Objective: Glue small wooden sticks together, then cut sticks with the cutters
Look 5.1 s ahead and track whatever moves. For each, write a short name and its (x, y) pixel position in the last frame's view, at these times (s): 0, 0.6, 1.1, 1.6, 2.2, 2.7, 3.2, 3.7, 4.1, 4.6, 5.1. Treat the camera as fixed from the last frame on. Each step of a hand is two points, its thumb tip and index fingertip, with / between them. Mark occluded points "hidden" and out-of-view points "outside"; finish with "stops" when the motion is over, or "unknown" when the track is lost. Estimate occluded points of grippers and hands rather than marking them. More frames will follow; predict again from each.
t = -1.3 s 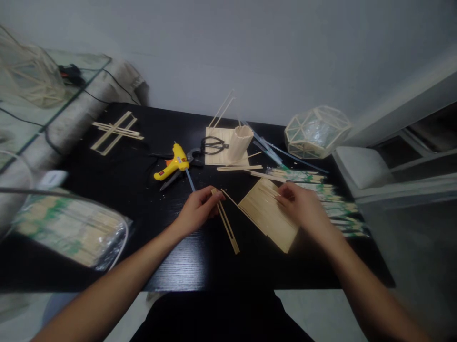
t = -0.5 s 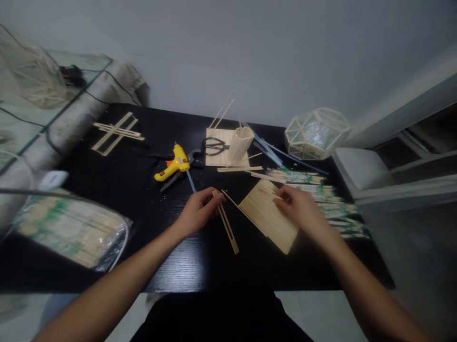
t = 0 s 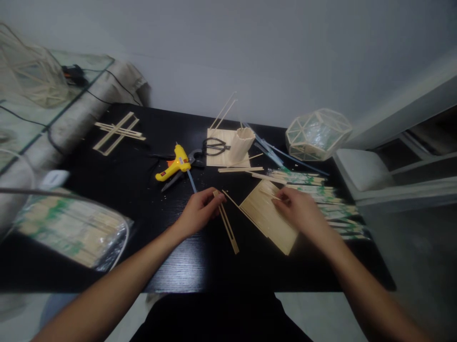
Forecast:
bundle of wooden sticks: (280, 202) (280, 199) (279, 201) (278, 201) (278, 202) (251, 215) (234, 221) (232, 223) (233, 224) (232, 225) (229, 226)
left hand: (225, 194)/(224, 204) (226, 194)/(224, 204) (226, 195)/(224, 204) (226, 195)/(222, 205) (227, 194)/(221, 205) (230, 195)/(221, 204) (231, 198)/(224, 205) (232, 200)/(225, 205) (228, 198)/(229, 188) stops
right hand: (277, 199)/(279, 202) (278, 197)/(284, 202) (273, 197)/(280, 201) (273, 198)/(272, 193) (274, 197)/(272, 196) (240, 202)/(238, 203) (223, 211)/(221, 209) (221, 215)/(218, 216) (222, 213)/(220, 213) (222, 213)/(219, 213) (220, 216)/(218, 218)

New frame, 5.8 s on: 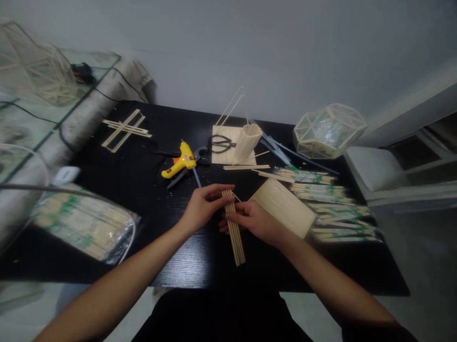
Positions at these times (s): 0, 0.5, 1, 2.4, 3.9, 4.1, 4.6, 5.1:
bundle of wooden sticks: (233, 227) (232, 225) (230, 220) (227, 233) (224, 232) (224, 228) (227, 216) (235, 213)
left hand: (235, 198)/(235, 188) (232, 195)/(232, 185) (230, 189)/(227, 179) (219, 220)/(217, 210) (217, 236)/(220, 234) (213, 231)/(217, 227) (204, 223)/(208, 219) (220, 236)/(220, 234)
right hand: (224, 216)/(222, 218) (223, 219)/(221, 222) (226, 238)/(224, 239) (221, 243)/(224, 252) (244, 235)/(240, 240) (247, 230)/(242, 234) (257, 214)/(247, 212) (243, 216)/(242, 206)

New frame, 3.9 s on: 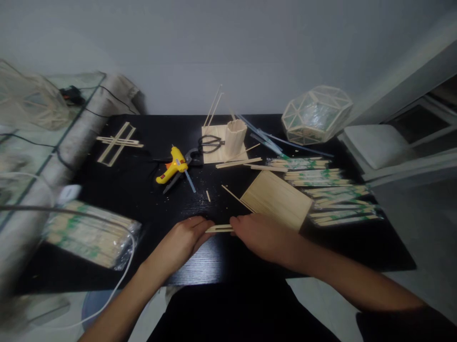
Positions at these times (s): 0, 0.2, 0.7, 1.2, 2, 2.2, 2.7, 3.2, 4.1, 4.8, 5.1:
bundle of wooden sticks: (221, 228) (221, 225) (223, 212) (228, 209) (225, 211) (225, 211) (222, 218) (222, 217) (223, 218) stops
left hand: (214, 232)/(218, 230) (210, 229)/(215, 225) (201, 222)/(205, 218) (217, 232)/(217, 231) (225, 195)/(224, 198) (226, 195)/(224, 198) (222, 193)/(221, 198) (223, 194)/(220, 194) (223, 198)/(223, 199) (227, 200)/(222, 201) (228, 201)/(222, 202)
right hand: (241, 229)/(238, 234) (244, 224)/(239, 228) (251, 207)/(243, 207) (233, 210)/(233, 201) (221, 202)/(220, 199) (222, 202)/(219, 200) (220, 210)/(215, 209) (220, 209)/(215, 207) (220, 209)/(215, 205) (217, 214)/(214, 212) (216, 216)/(215, 213)

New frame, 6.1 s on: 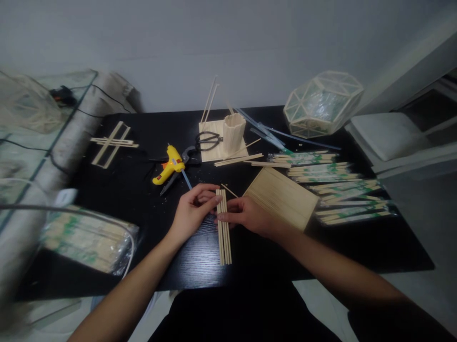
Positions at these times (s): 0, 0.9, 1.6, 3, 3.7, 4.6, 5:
bundle of wooden sticks: (224, 226) (225, 230) (224, 227) (222, 225) (222, 223) (227, 217) (229, 214)
right hand: (214, 220)/(214, 218) (215, 222)/(216, 223) (215, 219)/(217, 221) (214, 218)/(217, 217) (215, 216)/(217, 215) (226, 195)/(225, 196) (233, 187)/(230, 188)

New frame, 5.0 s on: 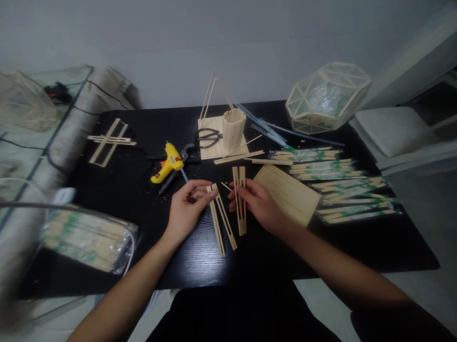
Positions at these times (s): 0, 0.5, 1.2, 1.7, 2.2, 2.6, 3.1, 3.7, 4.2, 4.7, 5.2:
bundle of wooden sticks: (228, 213) (230, 219) (227, 221) (227, 221) (226, 220) (226, 222) (226, 225) (225, 224) (220, 215) stops
left hand: (218, 193)/(212, 186) (218, 193)/(214, 185) (220, 193)/(217, 186) (220, 193)/(217, 185) (219, 193)/(217, 182) (220, 194)/(218, 187) (222, 194)/(220, 189) (221, 192)/(217, 189) (219, 194)/(219, 195) (211, 195)/(214, 191) (204, 201)/(210, 183)
right hand: (232, 185)/(230, 186) (229, 189)/(222, 197) (220, 202)/(214, 199) (220, 203)/(217, 201) (220, 205)/(219, 205) (219, 207)/(217, 206) (218, 208)/(218, 208) (218, 205)/(219, 204) (223, 196)/(222, 198) (223, 198)/(225, 181) (226, 205)/(226, 185)

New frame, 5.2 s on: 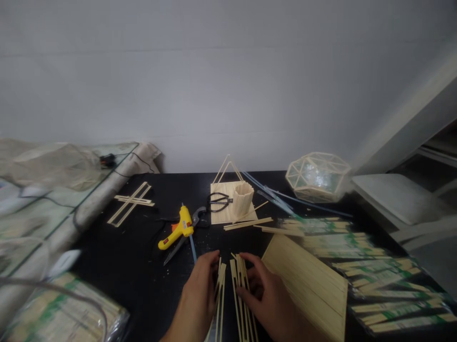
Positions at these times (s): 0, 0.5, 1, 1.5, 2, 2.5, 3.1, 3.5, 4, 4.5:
bundle of wooden sticks: (232, 300) (235, 304) (233, 319) (234, 322) stops
left hand: (213, 276)/(221, 253) (215, 281)/(226, 252) (220, 275)/(229, 274) (222, 273)/(224, 277) (231, 277)/(231, 280) (234, 280)/(235, 279) (234, 281)/(234, 280) (234, 281)/(234, 280) (235, 282)/(234, 280) (234, 282)/(234, 276)
right hand: (238, 285)/(237, 256) (242, 288)/(237, 260) (240, 288)/(236, 267) (240, 282)/(234, 273) (240, 282)/(234, 274) (240, 282)/(231, 279) (240, 281)/(236, 281) (240, 282)/(237, 282) (239, 281)/(236, 283) (242, 278)/(239, 288)

